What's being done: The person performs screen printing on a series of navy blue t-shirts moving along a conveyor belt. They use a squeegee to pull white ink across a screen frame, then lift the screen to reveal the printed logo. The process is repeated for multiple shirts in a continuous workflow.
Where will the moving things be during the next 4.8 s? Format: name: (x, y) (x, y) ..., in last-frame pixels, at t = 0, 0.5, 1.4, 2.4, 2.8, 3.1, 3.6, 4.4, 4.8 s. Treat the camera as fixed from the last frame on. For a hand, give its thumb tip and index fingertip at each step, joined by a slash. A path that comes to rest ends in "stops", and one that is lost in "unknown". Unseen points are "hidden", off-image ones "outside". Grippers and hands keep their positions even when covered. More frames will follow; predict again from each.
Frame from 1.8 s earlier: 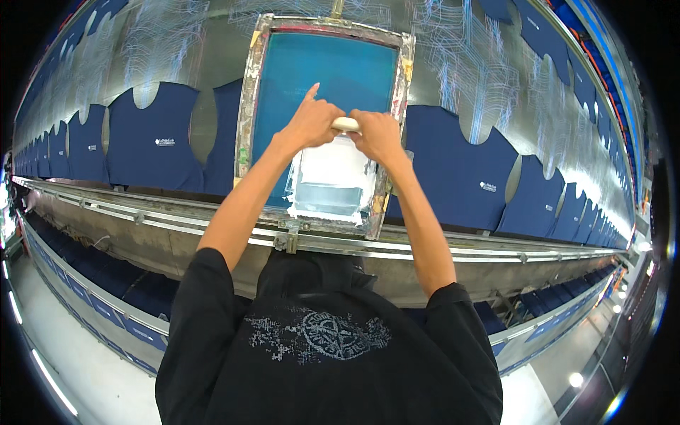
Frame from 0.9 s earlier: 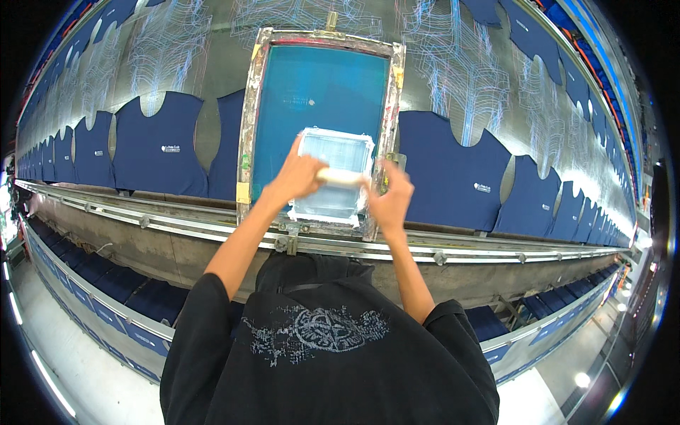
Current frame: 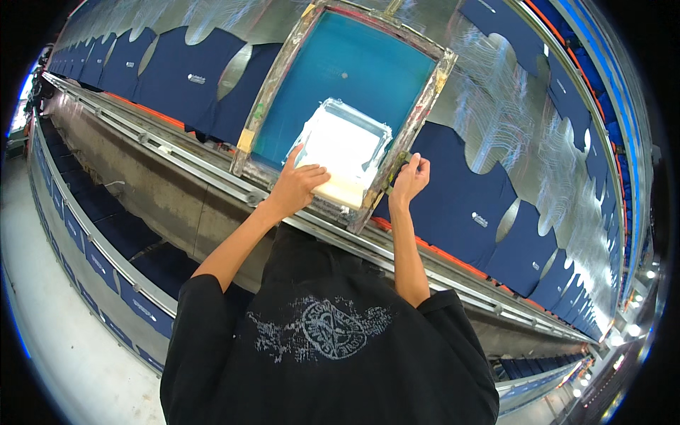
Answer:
squeegee with pale wooden handle: (336, 191) (349, 129) (312, 185) (203, 134) (191, 119) (209, 64) (208, 66) (170, 122) (132, 103)
screen printing frame with teal mesh: (342, 114) (332, 110) (332, 110) (225, 72) (212, 70) (202, 65) (202, 65) (198, 65) (154, 57)
left hand: (311, 188)/(331, 176) (332, 132)/(339, 127) (301, 183)/(313, 178) (188, 131)/(199, 120) (181, 117)/(188, 112) (202, 73)/(208, 71) (198, 75)/(204, 75) (163, 114)/(172, 106) (125, 107)/(131, 96)
right hand: (419, 157)/(411, 166) (375, 118)/(386, 110) (321, 188)/(325, 176) (272, 88)/(270, 99) (250, 79)/(256, 85) (204, 71)/(211, 62) (209, 72)/(208, 71) (238, 71)/(232, 85) (174, 62)/(170, 72)

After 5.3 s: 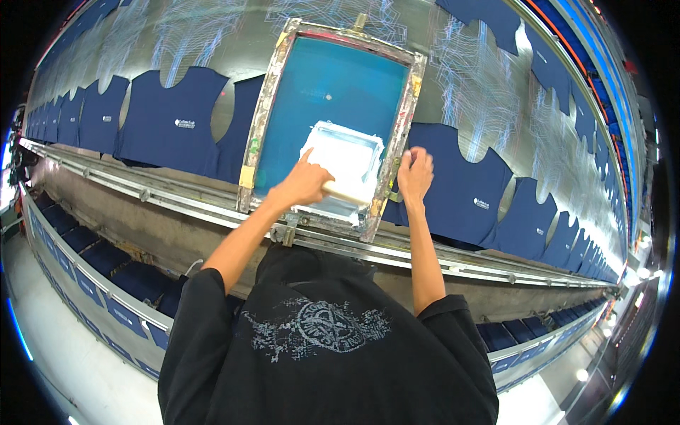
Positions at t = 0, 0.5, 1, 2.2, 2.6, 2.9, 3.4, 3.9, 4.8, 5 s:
squeegee with pale wooden handle: (343, 192) (331, 205) (330, 205) (188, 165) (191, 101) (180, 160) (181, 163) (185, 142) (112, 144) (115, 114)
screen printing frame with teal mesh: (331, 126) (331, 126) (331, 126) (201, 102) (189, 101) (189, 101) (189, 101) (197, 104) (126, 101) (110, 100)
left hand: (324, 190)/(333, 181) (319, 199)/(331, 192) (316, 200)/(330, 196) (174, 168)/(180, 155) (188, 110)/(195, 103) (173, 157)/(184, 149) (172, 163)/(183, 157) (172, 143)/(181, 131) (106, 148)/(110, 141) (109, 119)/(113, 114)
right hand: (409, 148)/(413, 151) (345, 204)/(340, 198) (340, 205)/(339, 196) (245, 109)/(248, 118) (190, 98)/(197, 88) (190, 157)/(186, 152) (187, 165)/(186, 153) (245, 104)/(243, 119) (139, 104)/(143, 108) (108, 102)/(114, 87)

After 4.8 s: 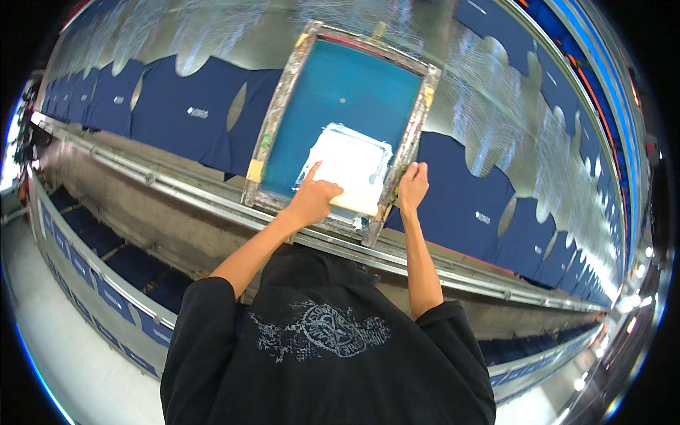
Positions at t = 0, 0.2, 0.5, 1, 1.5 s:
squeegee with pale wooden handle: (351, 202) (354, 155) (333, 175) (331, 174) (350, 155)
left hand: (328, 201)/(340, 193) (337, 158)/(343, 151) (327, 177)/(337, 172) (325, 175)/(338, 169) (333, 153)/(343, 145)
right hand: (414, 164)/(414, 170) (380, 143)/(396, 125) (346, 182)/(345, 176) (346, 180)/(345, 177) (413, 157)/(408, 164)

